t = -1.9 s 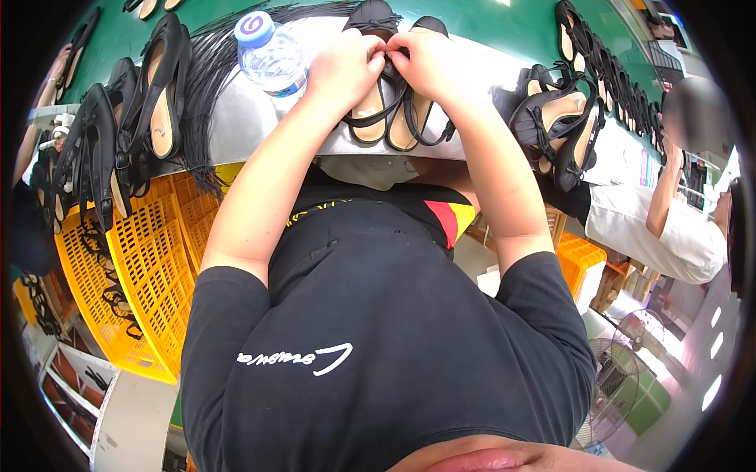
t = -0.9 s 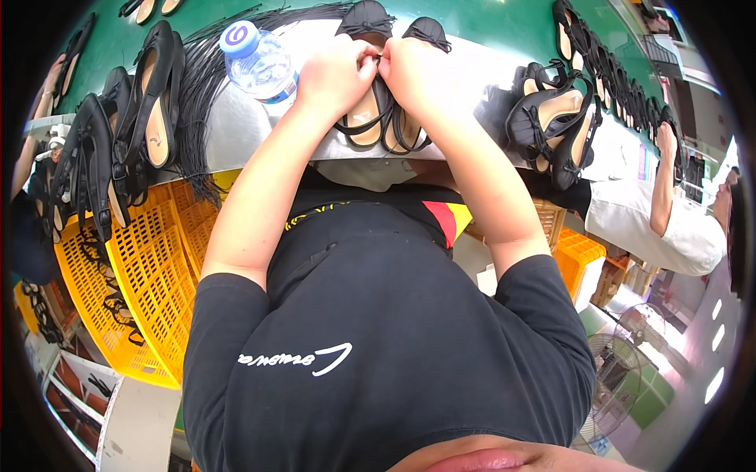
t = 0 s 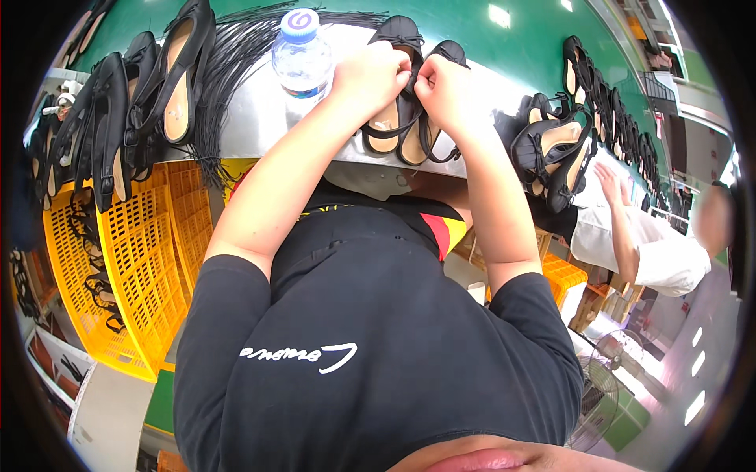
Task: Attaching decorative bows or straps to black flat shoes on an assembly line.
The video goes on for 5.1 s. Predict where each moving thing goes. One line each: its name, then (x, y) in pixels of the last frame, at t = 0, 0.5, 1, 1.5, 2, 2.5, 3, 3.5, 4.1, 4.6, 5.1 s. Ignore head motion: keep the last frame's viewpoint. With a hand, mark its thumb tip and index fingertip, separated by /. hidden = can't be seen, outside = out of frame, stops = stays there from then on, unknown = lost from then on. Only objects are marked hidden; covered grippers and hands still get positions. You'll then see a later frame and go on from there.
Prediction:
thin black cord: (413, 76) (405, 68) (406, 66) (410, 60) (401, 61) (404, 63) (404, 68) (400, 65) (396, 131) (405, 122) (420, 122)
left hand: (406, 74)/(403, 67) (401, 67)/(401, 60) (402, 71)/(402, 63) (400, 72)/(399, 64) (400, 72)/(397, 64) (401, 72)/(399, 63) (398, 73)/(398, 65) (400, 71)/(393, 64) (383, 120)/(373, 115) (398, 130)/(393, 124) (414, 127)/(405, 119)
right hand: (421, 78)/(425, 77) (412, 70)/(411, 65) (413, 69)/(415, 67) (427, 48)/(423, 47) (415, 59)/(411, 58) (413, 63)/(408, 60) (411, 66)/(409, 64) (418, 64)/(417, 56) (418, 159)/(414, 147) (409, 129)/(415, 116) (408, 121)/(418, 111)

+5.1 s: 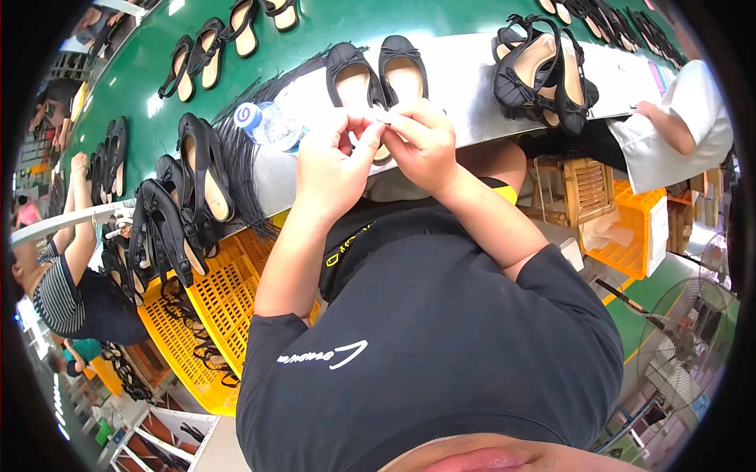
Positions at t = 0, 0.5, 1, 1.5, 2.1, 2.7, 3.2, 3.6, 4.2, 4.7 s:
thin black cord: (384, 123) (383, 109) (409, 103) (379, 149) (372, 120) (371, 126) (371, 125) (371, 127) (370, 124) (383, 146)
left hand: (379, 129)/(372, 127) (366, 110)/(367, 103) (397, 117)/(394, 106) (369, 134)/(385, 141) (373, 143)/(371, 138) (372, 140)/(369, 134) (372, 137)/(367, 129) (367, 137)/(364, 127) (375, 139)/(372, 134) (366, 137)/(383, 145)
right hand: (377, 127)/(375, 116) (377, 117)/(377, 106) (413, 100)/(405, 97) (387, 158)/(382, 148) (377, 123)/(375, 114) (368, 124)/(369, 120) (375, 128)/(369, 118) (377, 125)/(379, 111) (376, 127)/(375, 122) (386, 155)/(389, 150)

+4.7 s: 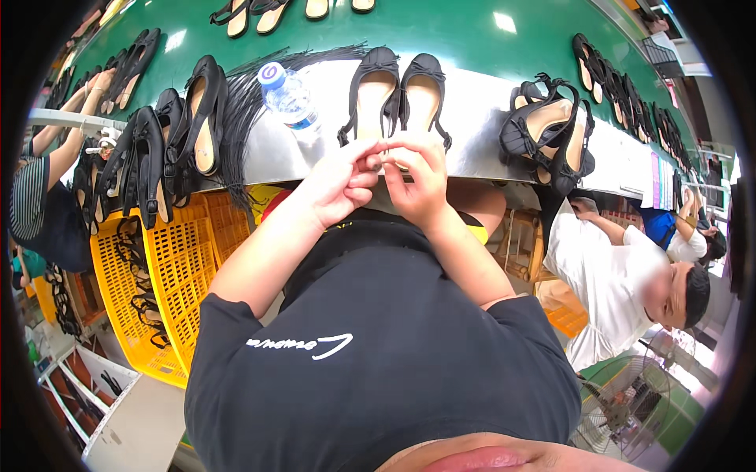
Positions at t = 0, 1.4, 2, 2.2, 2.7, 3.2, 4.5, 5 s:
thin black cord: (384, 151) (368, 134) (367, 124) (377, 117) (381, 132) (384, 131) (371, 121) (373, 125)
left hand: (371, 138)/(384, 151) (365, 140)/(366, 137) (359, 130)/(354, 127) (357, 134)/(354, 131) (371, 132)/(374, 139) (375, 134)/(378, 140) (372, 135)/(369, 131) (369, 133)/(368, 126)
right hand: (384, 160)/(389, 157) (375, 137)/(374, 133) (392, 103)/(386, 113) (414, 92)/(408, 93) (390, 137)/(388, 128) (393, 133)/(385, 124) (366, 116)/(363, 106) (378, 124)/(374, 121)

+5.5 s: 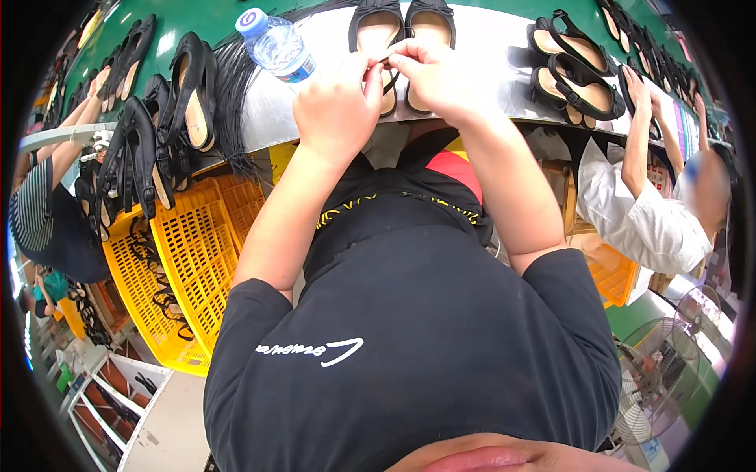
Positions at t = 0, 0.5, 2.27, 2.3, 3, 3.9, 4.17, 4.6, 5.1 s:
black slingback flat with bow: (376, 50) (376, 50) (376, 50) (376, 50) outside outside stops
black slingback flat with bow: (429, 52) (429, 52) (429, 52) (429, 52) outside outside stops
black slingback flat with bow: outside outside outside outside outside (427, 41) (437, 45) stops
black slingback flat with bow: outside outside outside outside outside (487, 34) (490, 49) stops
thin black cord: (385, 63) (395, 63) (407, 48) (407, 48) hidden hidden hidden hidden hidden
thin black cord: hidden hidden hidden hidden hidden hidden hidden (248, 159) (291, 205)
left hand: (377, 69)/(370, 67) (386, 69)/(383, 65) (400, 74)/(398, 51) (395, 75)/(389, 45) (391, 89)/(394, 65) (351, 186)/(349, 178) (259, 207)/(261, 203) (242, 172)/(231, 156) (245, 158)/(241, 143)
right hand: (390, 57)/(387, 60) (396, 75)/(392, 74) (426, 68)/(434, 64) (419, 65)/(430, 65) outside (430, 36)/(429, 20) (281, 154)/(267, 149) (269, 157)/(256, 156) (426, 271)/(429, 269)

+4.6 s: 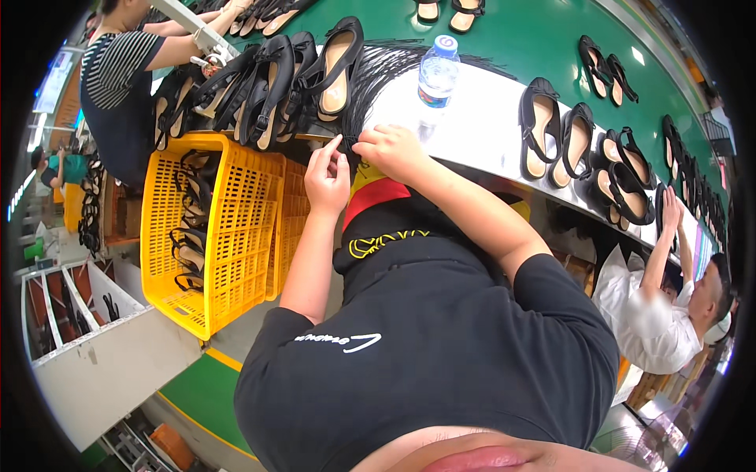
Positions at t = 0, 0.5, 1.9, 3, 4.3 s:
black slingback flat with bow: (539, 127) (539, 127) (502, 128) (499, 130) (522, 125)
black slingback flat with bow: (572, 145) (572, 145) (542, 147) (538, 147) (547, 158)
thin black cord: (352, 149) (413, 193) (536, 132) (530, 135) (567, 193)
left hand: (342, 156)/(341, 137) (348, 146)/(352, 132) (529, 132)/(523, 121) (528, 133)/(522, 122) (509, 155)/(503, 150)
right hand: (371, 156)/(361, 150) (496, 287)/(498, 286) (548, 138)/(546, 135) (537, 141)/(537, 137) (602, 246)/(596, 259)

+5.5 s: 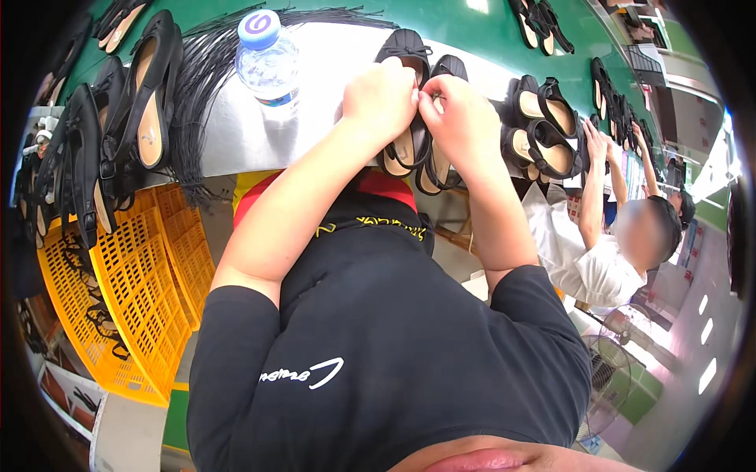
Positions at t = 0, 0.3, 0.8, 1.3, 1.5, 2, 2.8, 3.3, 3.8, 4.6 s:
black slingback flat with bow: (403, 101) (405, 104) (403, 102) (403, 102) (403, 101) (403, 100) (418, 105) stops
thin black cord: (419, 92) (420, 98) (415, 97) (414, 93) (414, 90) (413, 88) (420, 88) (451, 144) (424, 144) (450, 139)
left hand: (412, 91)/(405, 87) (407, 83)/(400, 78) (402, 94)/(399, 78) (402, 93)/(398, 79) (402, 92)/(398, 79) (407, 91)/(401, 84) (398, 90)/(389, 83) (394, 118)/(384, 111) (394, 128)/(385, 122) (438, 155)/(431, 150)
right hand: (423, 94)/(431, 90) (426, 100)/(434, 99) (426, 103)/(432, 101) (425, 93)/(431, 92) (423, 93)/(429, 92) (424, 91)/(426, 88) (438, 104)/(441, 95) (504, 179)/(510, 173) (443, 188)/(450, 179) (451, 153)/(467, 139)

